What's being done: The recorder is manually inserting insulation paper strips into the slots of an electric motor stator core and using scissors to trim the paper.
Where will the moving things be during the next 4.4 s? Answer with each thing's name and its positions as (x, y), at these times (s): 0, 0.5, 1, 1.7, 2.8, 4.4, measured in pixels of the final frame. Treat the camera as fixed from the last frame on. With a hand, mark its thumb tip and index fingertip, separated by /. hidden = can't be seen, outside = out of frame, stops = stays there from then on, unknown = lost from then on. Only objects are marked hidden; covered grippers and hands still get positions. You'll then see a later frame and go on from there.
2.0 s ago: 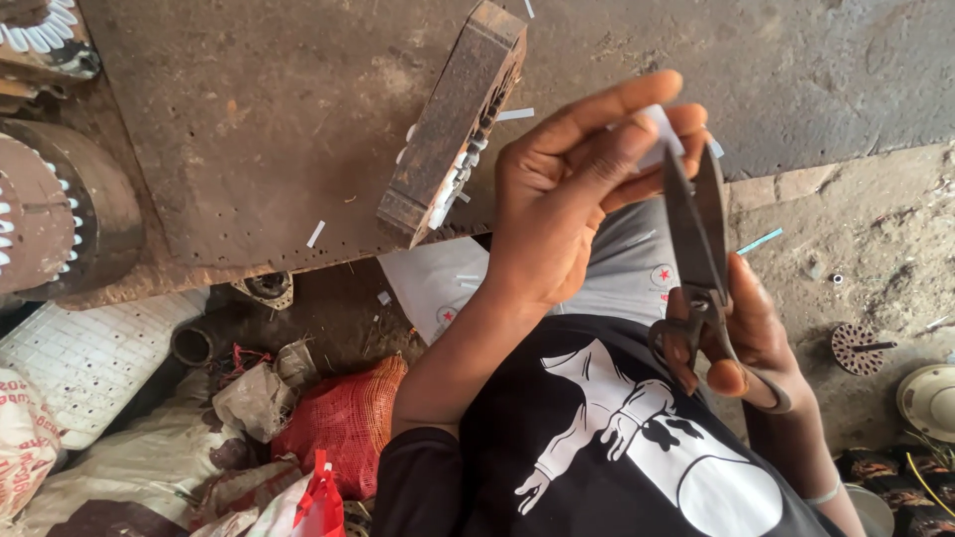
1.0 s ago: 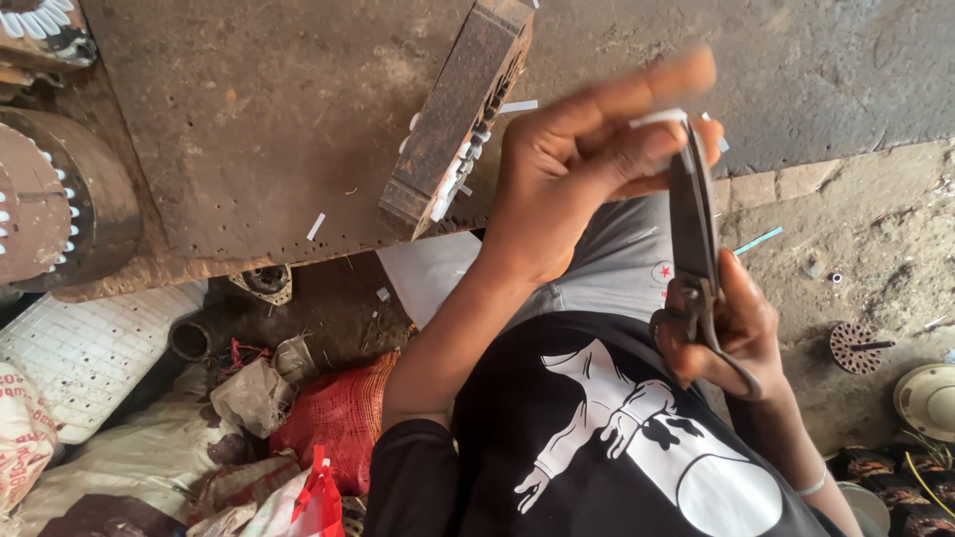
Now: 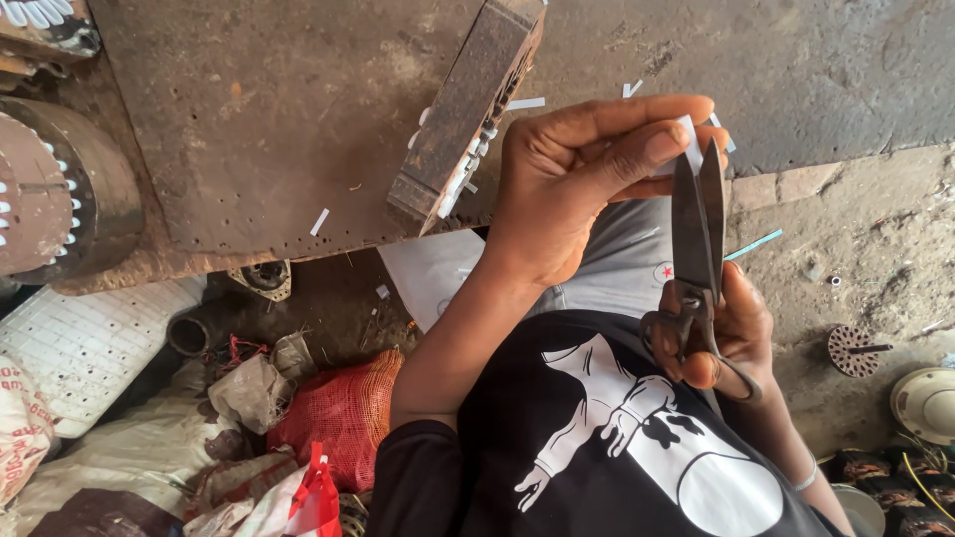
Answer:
large dark metal scissors: (697, 280) (683, 257) (692, 269) (693, 263) (693, 261) (772, 231)
white insulation paper piece: (679, 143) (652, 134) (680, 125) (678, 131) (680, 130) (570, 49)
left hand: (668, 142)/(684, 118) (651, 139)/(670, 120) (661, 131)/(671, 102) (660, 141)/(665, 114) (662, 137)/(669, 112) outside/(726, 13)
right hand: (707, 379)/(741, 266) (679, 351)/(720, 240) (707, 366)/(738, 258) (671, 354)/(732, 252) (690, 355)/(728, 235) (728, 324)/(814, 224)

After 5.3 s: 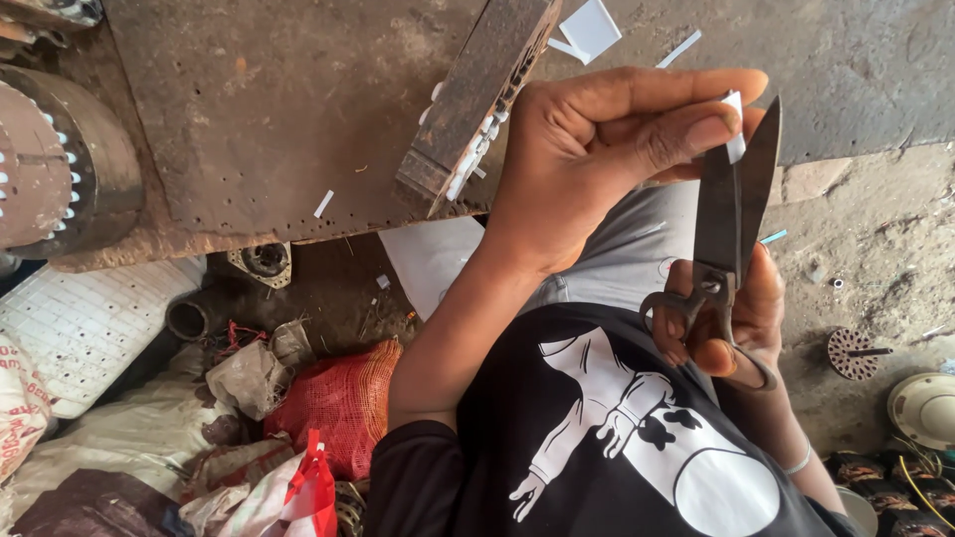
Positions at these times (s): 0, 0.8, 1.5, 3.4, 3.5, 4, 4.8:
large dark metal scissors: (719, 265) (740, 267) (718, 268) (767, 193) (756, 204) (757, 237) (715, 257)
white insulation paper piece: (730, 125) (690, 72) (721, 127) hidden hidden (632, 4) (632, 4)
white insulation paper piece: hidden hidden hidden hidden hidden (730, 41) (731, 110)
left hand: (706, 128)/(722, 101) (683, 95)/(681, 39) (708, 129)/(734, 99) outside/(674, 13) outside/(684, 16) (728, 61)/(762, 8) (714, 113)/(736, 83)
right hand: (720, 365)/(765, 246) (722, 369)/(791, 255) (718, 370)/(764, 249) (711, 287)/(807, 188) (705, 283)/(797, 188) (739, 331)/(799, 215) (712, 354)/(752, 225)

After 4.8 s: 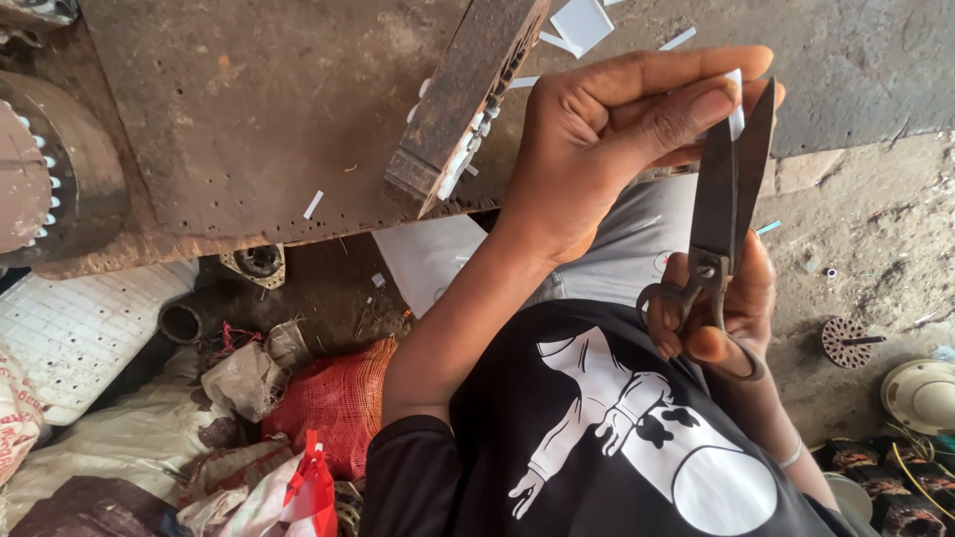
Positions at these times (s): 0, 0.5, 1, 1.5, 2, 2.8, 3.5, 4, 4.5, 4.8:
large dark metal scissors: (712, 251) (701, 248) (745, 246) (707, 255) (717, 260) (722, 257) (704, 250) (753, 191) (755, 192) (735, 243)
white insulation paper piece: (727, 101) (722, 99) (695, 58) (712, 102) (724, 116) (734, 113) (723, 105) hidden hidden hidden
left hand: (710, 105)/(732, 74) (710, 106)/(730, 79) (710, 85)/(700, 35) (677, 100)/(711, 71) (702, 121)/(724, 95) (714, 119)/(737, 95) (705, 108)/(724, 82) unknown
right hand: (710, 349)/(748, 218) (676, 338)/(731, 216) (720, 349)/(788, 233) (714, 354)/(744, 224) (735, 359)/(756, 233) (762, 362)/(767, 231) (688, 343)/(737, 218) (718, 290)/(783, 175) (720, 290)/(791, 189) (763, 350)/(777, 211)

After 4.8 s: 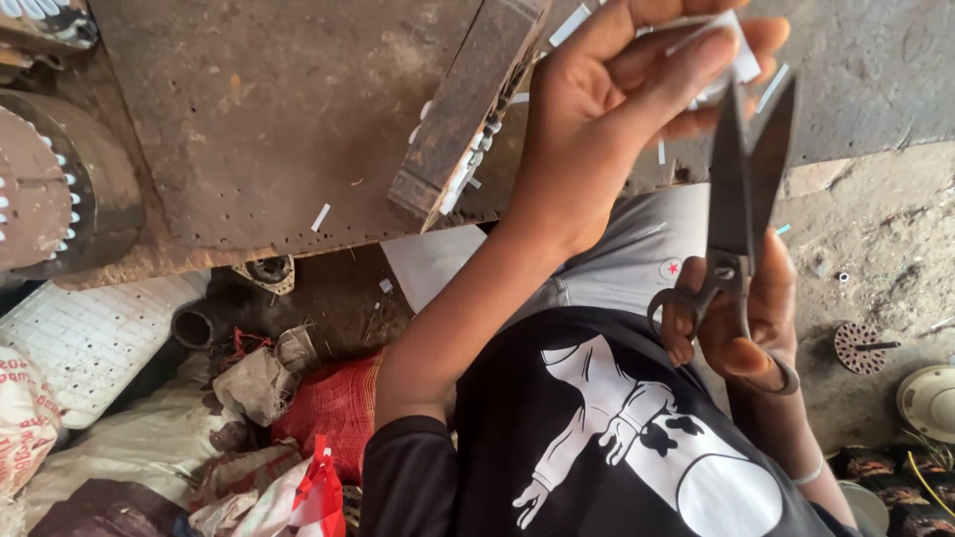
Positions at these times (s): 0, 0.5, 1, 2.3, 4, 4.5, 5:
large dark metal scissors: (731, 254) (717, 267) (708, 263) (712, 270) (744, 196) (744, 194) (727, 240)
white insulation paper piece: (722, 54) (715, 123) (715, 123) (712, 127) hidden hidden hidden
left hand: (705, 50)/(713, 44) (696, 134)/(717, 105) (700, 131)/(719, 102) (701, 134)/(728, 105) unknown
right hand: (761, 360)/(773, 221) (736, 373)/(745, 225) (694, 359)/(742, 229) (727, 379)/(756, 244) (702, 286)/(779, 186) (700, 284)/(780, 184) (742, 353)/(773, 216)

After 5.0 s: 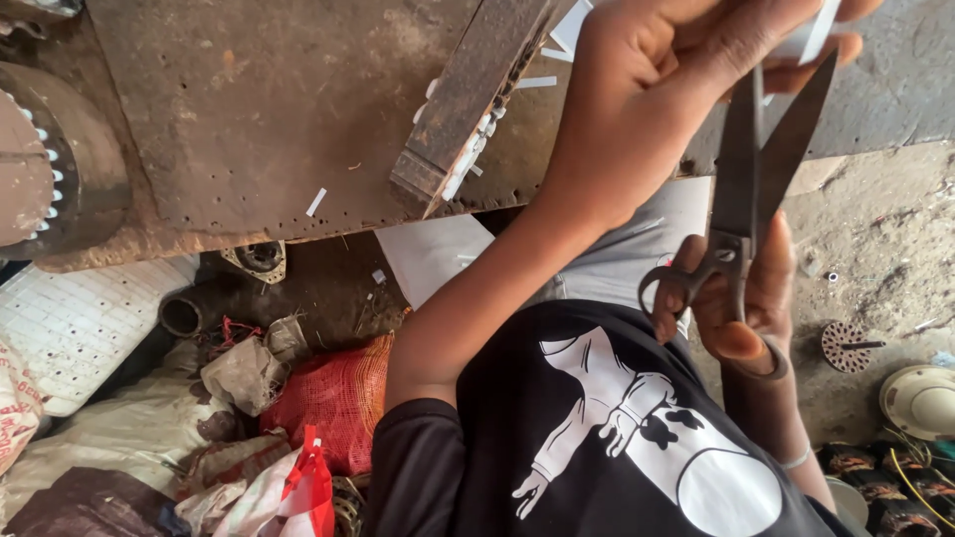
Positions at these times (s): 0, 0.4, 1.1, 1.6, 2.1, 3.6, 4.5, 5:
large dark metal scissors: (734, 236) (745, 243) (721, 248) (743, 257) (732, 258) (784, 210) (729, 259) (762, 251)
white insulation paper piece: (813, 30) (782, 62) (764, 93) (727, 21) (750, 80) (497, 168) stops
white insulation paper piece: hidden hidden hidden hidden hidden hidden (752, 112) (711, 48)
left hand: (767, 31)/(804, 24) (735, 63)/(779, 44) (748, 96)/(777, 71) (718, 48)/(690, 43) (735, 98)/(762, 61) outside (734, 110)/(763, 82) (709, 53)/(695, 37)
right hand: (746, 349)/(782, 213) (755, 353)/(799, 218) (688, 340)/(748, 203) (725, 357)/(800, 241) (725, 361)/(775, 232) (741, 308)/(819, 202) (724, 361)/(760, 228) (730, 353)/(806, 237)

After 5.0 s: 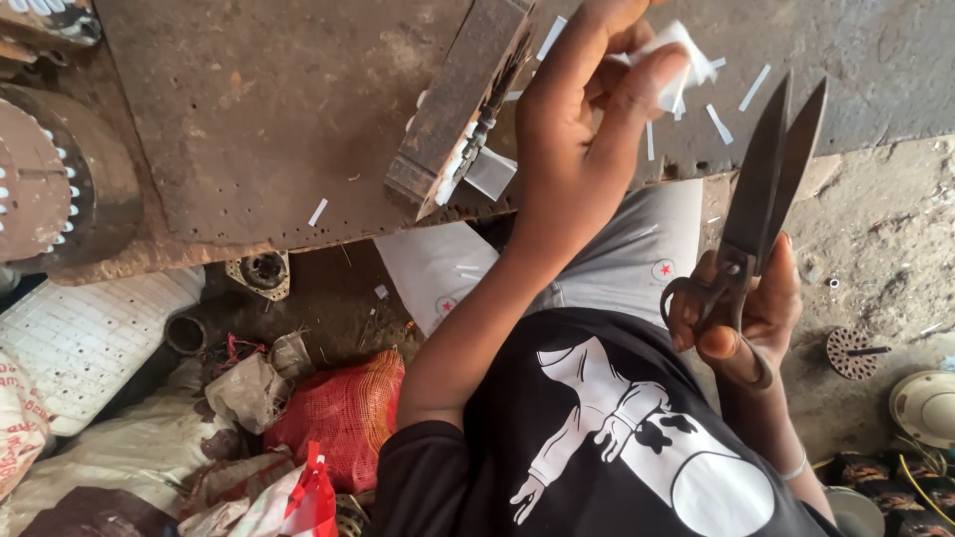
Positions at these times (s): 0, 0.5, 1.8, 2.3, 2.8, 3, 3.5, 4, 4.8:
large dark metal scissors: (740, 251) (702, 266) (707, 249) (879, 24) (874, 53) stops
white insulation paper piece: (675, 63) (687, 92) (697, 111) (647, 93) stops
white insulation paper piece: hidden hidden hidden (650, 140) (770, 174) (715, 204) (864, 161) (697, 210) (589, 189)
left hand: (673, 67)/(659, 53) (666, 80)/(661, 76) (683, 125)/(710, 101) (630, 140)/(648, 113) (613, 204)/(612, 194) (669, 237)/(645, 161) (564, 246)/(572, 232) (684, 230)/(689, 180) (597, 251)/(590, 215)
right hand: (717, 352)/(783, 237) (707, 364)/(744, 241) (701, 340)/(714, 228) (869, 127)/(853, 72) (816, 165)/(798, 191) (774, 172)/(751, 203) (904, 157)/(847, 226) (706, 225)/(716, 225) (601, 198)/(613, 175)

